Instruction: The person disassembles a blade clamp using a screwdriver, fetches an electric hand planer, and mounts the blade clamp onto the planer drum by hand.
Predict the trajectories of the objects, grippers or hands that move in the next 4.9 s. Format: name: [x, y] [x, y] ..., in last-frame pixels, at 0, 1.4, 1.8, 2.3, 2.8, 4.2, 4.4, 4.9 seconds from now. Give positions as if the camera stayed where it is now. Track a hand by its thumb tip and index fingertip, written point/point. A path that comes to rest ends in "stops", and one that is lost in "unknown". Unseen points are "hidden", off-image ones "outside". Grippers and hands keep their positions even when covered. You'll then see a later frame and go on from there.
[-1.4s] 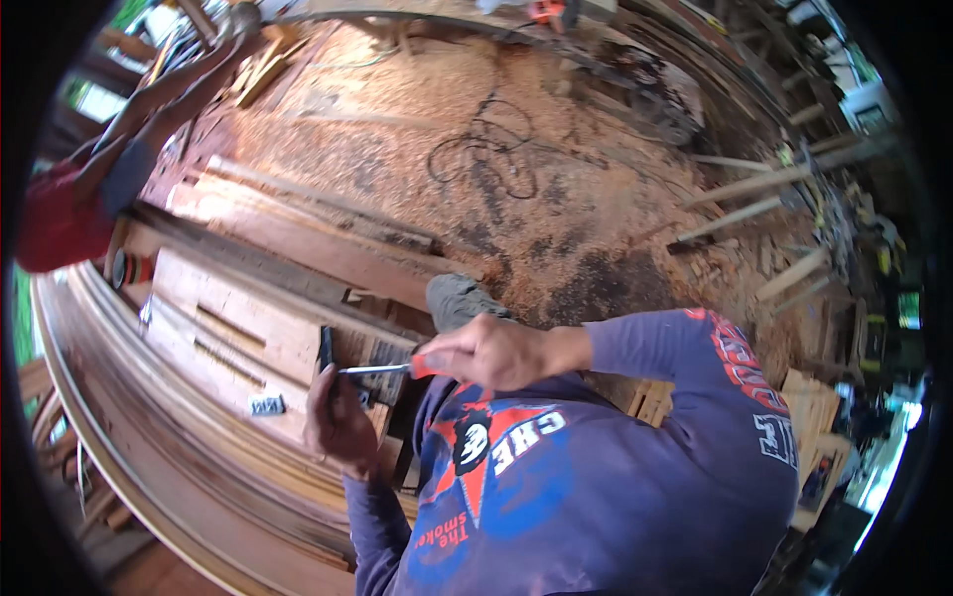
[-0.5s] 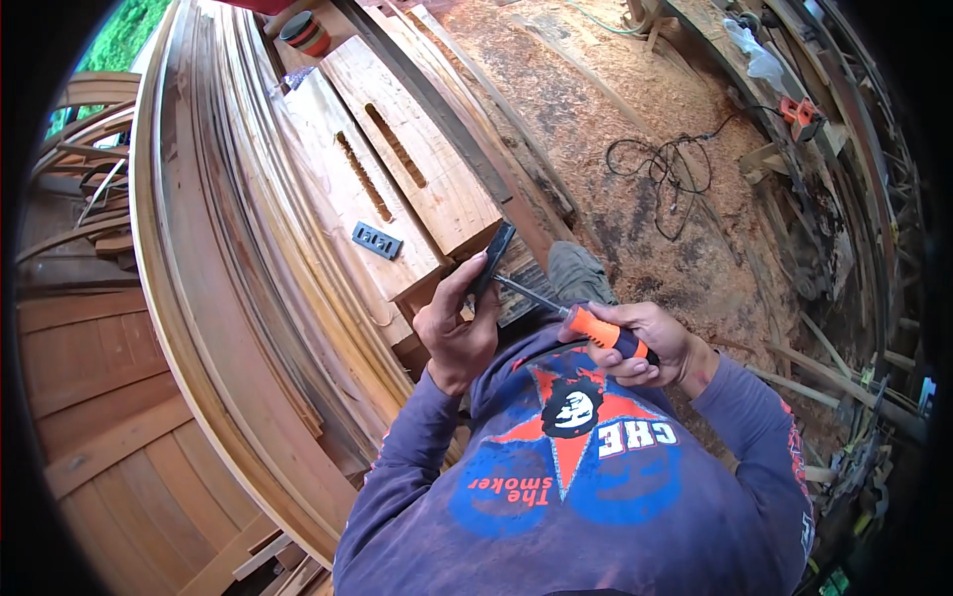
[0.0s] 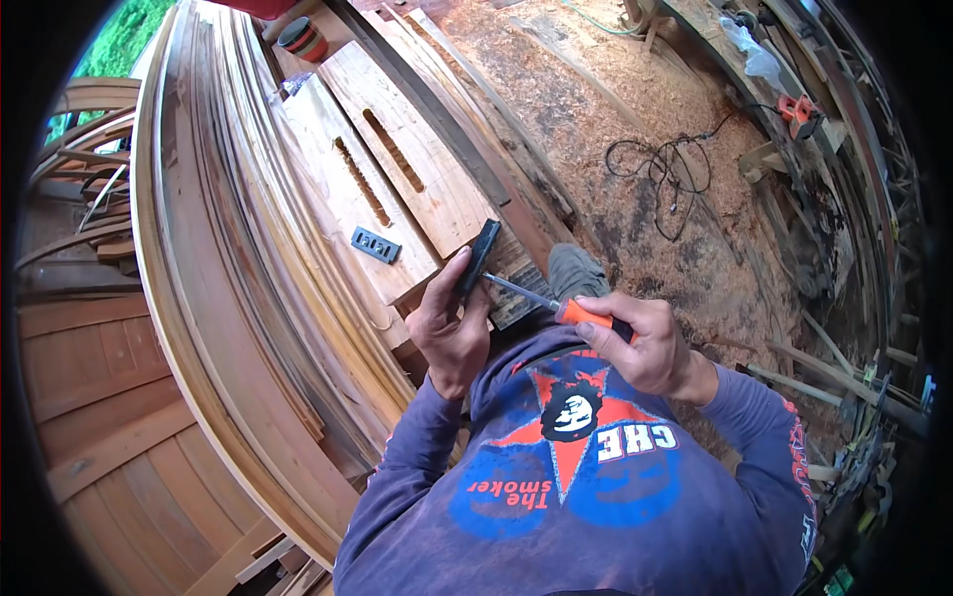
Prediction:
orange and black screwdriver: [567, 311] [538, 209] [530, 295] [535, 283] [765, 145] [802, 152] [793, 145] [799, 141]
slotted metal blade clamp: [481, 264] [465, 295] [434, 279] [432, 266] [424, 239] [422, 242] [422, 246] [431, 251]
black rectangular blade-setting base: [478, 255] [476, 286] [438, 266] [427, 259] [435, 230] [434, 235] [434, 239] [442, 242]
left hand: [481, 284]/[460, 252] [445, 296]/[451, 262] [425, 297]/[405, 275] [429, 294]/[404, 274] [410, 242]/[412, 220] [395, 244]/[412, 215] [397, 245]/[418, 216] [404, 249]/[424, 220]
right hand: [585, 333]/[581, 304] [525, 263]/[534, 219] [584, 313]/[537, 275] [574, 313]/[550, 275] [755, 164]/[763, 154] [788, 159]/[794, 152] [787, 159]/[792, 149] [791, 154]/[796, 144]

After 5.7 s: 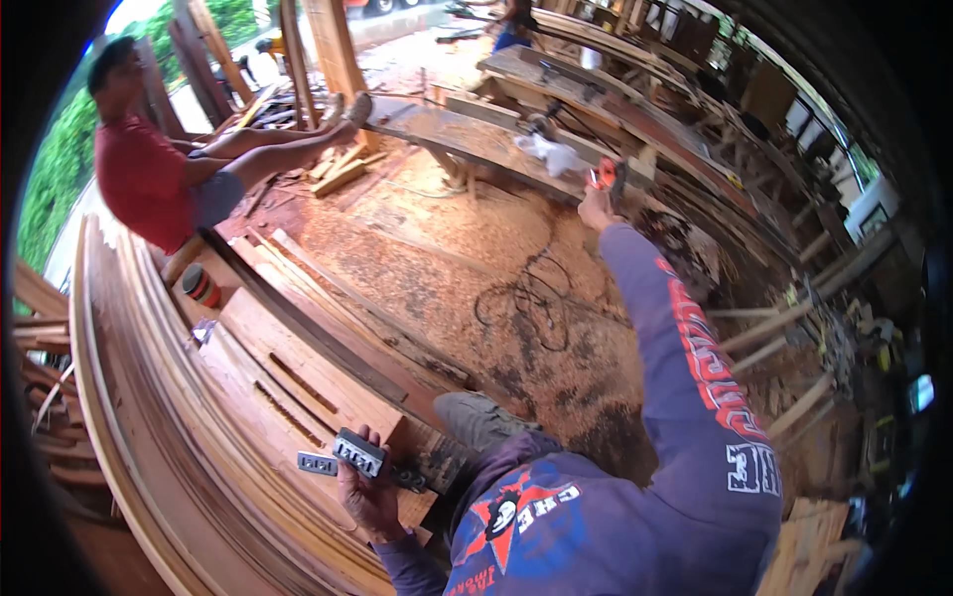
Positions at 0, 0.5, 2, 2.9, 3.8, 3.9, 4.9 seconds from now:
orange and black screwdriver: [594, 183] hidden hidden [613, 208] [443, 436] [429, 445] [409, 428]
slotted metal blade clamp: [356, 456] [363, 445] [364, 459] [359, 452] [361, 449] [354, 449] [350, 431]
black rectangular blade-setting base: [362, 448] [367, 437] [367, 451] [365, 446] [361, 438] [356, 440] [348, 423]
left hand: [334, 462]/[341, 434] [348, 442]/[359, 413] [339, 459]/[344, 435] [344, 457]/[344, 432] [346, 452]/[348, 431] [342, 458]/[338, 437] [346, 443]/[340, 429]
right hand: [585, 192]/[583, 185] [609, 217]/[613, 217] [599, 214]/[597, 216] [607, 224]/[606, 219] [478, 432]/[439, 414] [468, 445]/[424, 429] [453, 444]/[415, 427]

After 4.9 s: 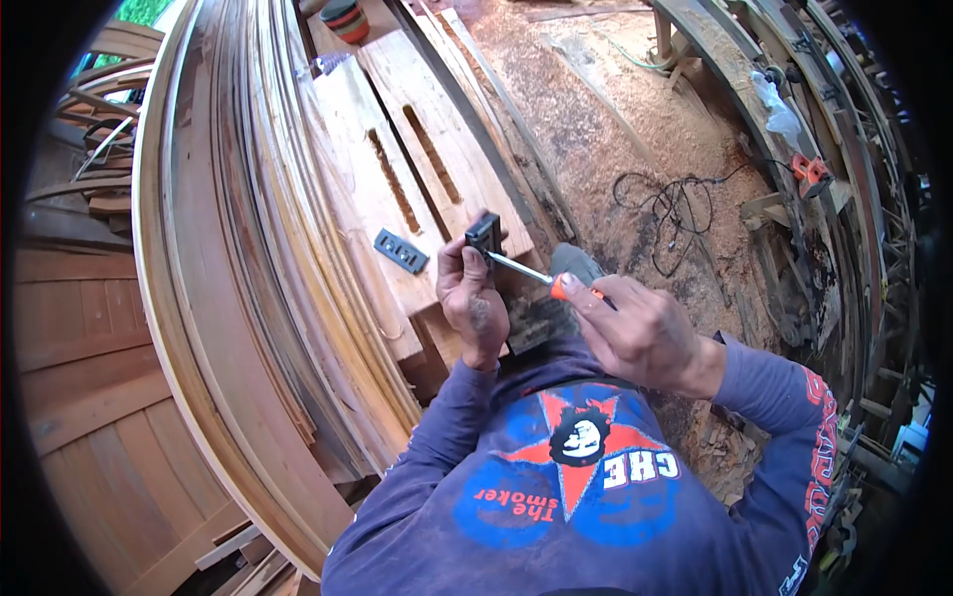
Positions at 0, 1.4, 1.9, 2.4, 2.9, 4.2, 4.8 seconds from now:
orange and black screwdriver: [560, 286] [591, 275] [595, 332] [588, 364] [583, 354] [593, 351] [593, 364]
slotted metal blade clamp: [482, 244] [462, 239] [456, 288] [482, 301] [489, 302] [489, 307] [486, 311]
black rectangular blade-setting base: [485, 234] [473, 232] [468, 281] [492, 296] [499, 297] [496, 295] [489, 299]
left hand: [469, 254]/[472, 235] [427, 230]/[460, 199] [401, 258]/[457, 242] [430, 260]/[486, 244] [435, 261]/[493, 250] [420, 282]/[515, 256] [409, 299]/[506, 261]
right hand: [589, 332]/[570, 290] [619, 307]/[600, 272] [640, 351]/[611, 328] [631, 385]/[601, 359] [621, 381]/[596, 349] [637, 376]/[606, 346] [643, 394]/[610, 359]

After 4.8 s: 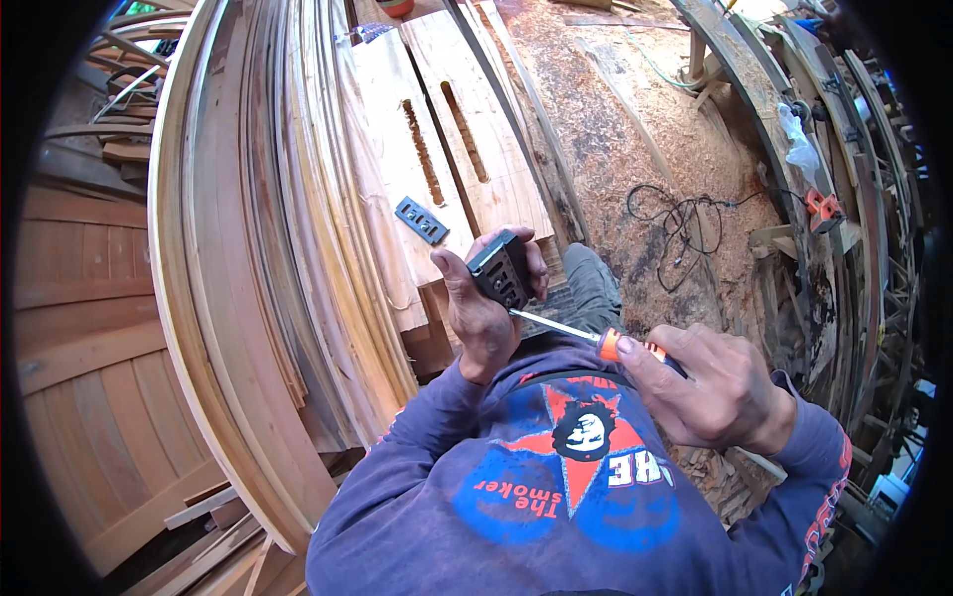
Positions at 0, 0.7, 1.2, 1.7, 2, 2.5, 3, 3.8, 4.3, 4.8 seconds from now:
orange and black screwdriver: [608, 344] [600, 340] [598, 352] [607, 350] [601, 348] [622, 365] [622, 343] [615, 352] [637, 356] [707, 305]
slotted metal blade clamp: [500, 279] [487, 287] [479, 283] [483, 284] [481, 284] [506, 303] [498, 287] [500, 309] [496, 297] [536, 247]
black rectangular blade-setting base: [505, 267] [487, 274] [479, 272] [485, 271] [482, 270] [502, 291] [497, 274] [493, 295] [491, 282] [547, 242]
left hand: [421, 257]/[525, 231] [404, 284]/[509, 237] [403, 284]/[488, 237] [392, 285]/[495, 229] [391, 286]/[494, 228] [436, 293]/[508, 258] [441, 270]/[511, 246] [419, 302]/[503, 255] [412, 270]/[501, 242] [485, 192]/[566, 213]
right hand: [654, 381]/[628, 340] [641, 374]/[619, 335] [626, 393]/[609, 352] [649, 386]/[628, 350] [643, 386]/[621, 351] [643, 392]/[640, 374] [642, 374]/[627, 347] [640, 387]/[629, 348] [648, 370]/[627, 342] [724, 348]/[712, 311]

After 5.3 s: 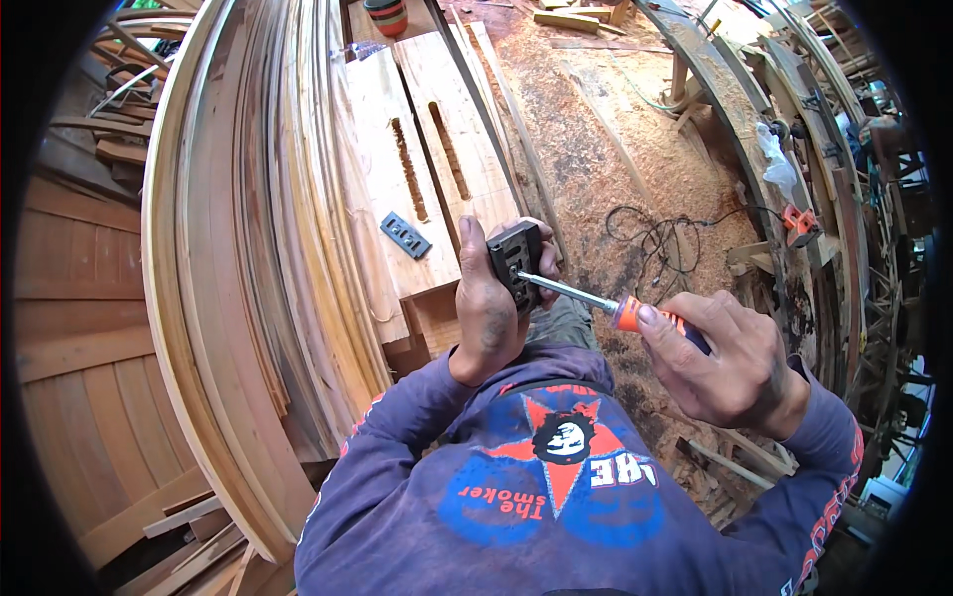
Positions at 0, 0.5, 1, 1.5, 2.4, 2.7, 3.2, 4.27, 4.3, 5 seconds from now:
orange and black screwdriver: [625, 313] [625, 315] [634, 343] [636, 344] [426, 141] stops
slotted metal blade clamp: [514, 270] [509, 268] [525, 292] [532, 298] [357, 258] [393, 223] [362, 244] [485, 372] [494, 379] [558, 398]
black rectangular blade-setting base: [523, 259] [519, 257] [518, 280] [532, 285] [377, 263] [417, 233] [411, 188] [400, 175] stops
left hand: [456, 215]/[546, 233] [451, 218]/[542, 232] [456, 263]/[534, 255] [484, 269]/[549, 266] [353, 254]/[365, 239] [396, 218]/[404, 209] [359, 244]/[367, 234] [466, 333]/[471, 320] [480, 341]/[485, 328] [532, 378]/[524, 372]
right hand: [671, 351]/[647, 312] [669, 354]/[648, 315] [666, 372]/[661, 345] [670, 370]/[657, 340] [444, 173]/[429, 151] [445, 271]/[423, 152] [422, 222]/[411, 160] [501, 346]/[501, 346] [508, 345]/[509, 345] [561, 374]/[558, 370]

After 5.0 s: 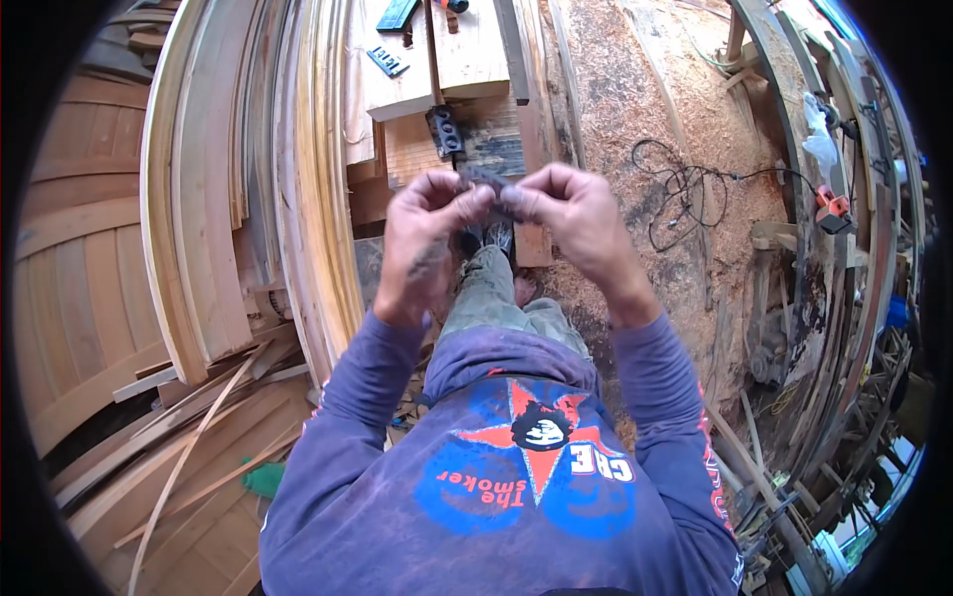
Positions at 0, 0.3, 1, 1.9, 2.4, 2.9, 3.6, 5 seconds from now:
slotted metal blade clamp: [485, 191] [372, 69] [382, 71] [391, 69] [391, 69] hidden hidden hidden
left hand: [474, 192]/[468, 185] [359, 82]/[363, 83] [371, 82]/[368, 89] [390, 160]/[400, 186] [552, 258]/[532, 276] [665, 299]/[644, 300] [706, 338]/[706, 332] [653, 541]/[657, 537]
right hand: [508, 192]/[509, 195] [563, 83]/[561, 102] [608, 233]/[608, 245] [590, 281]/[595, 287] [588, 392]/[590, 399] [607, 389]/[600, 393] [507, 385]/[499, 382] [556, 538]/[556, 534]

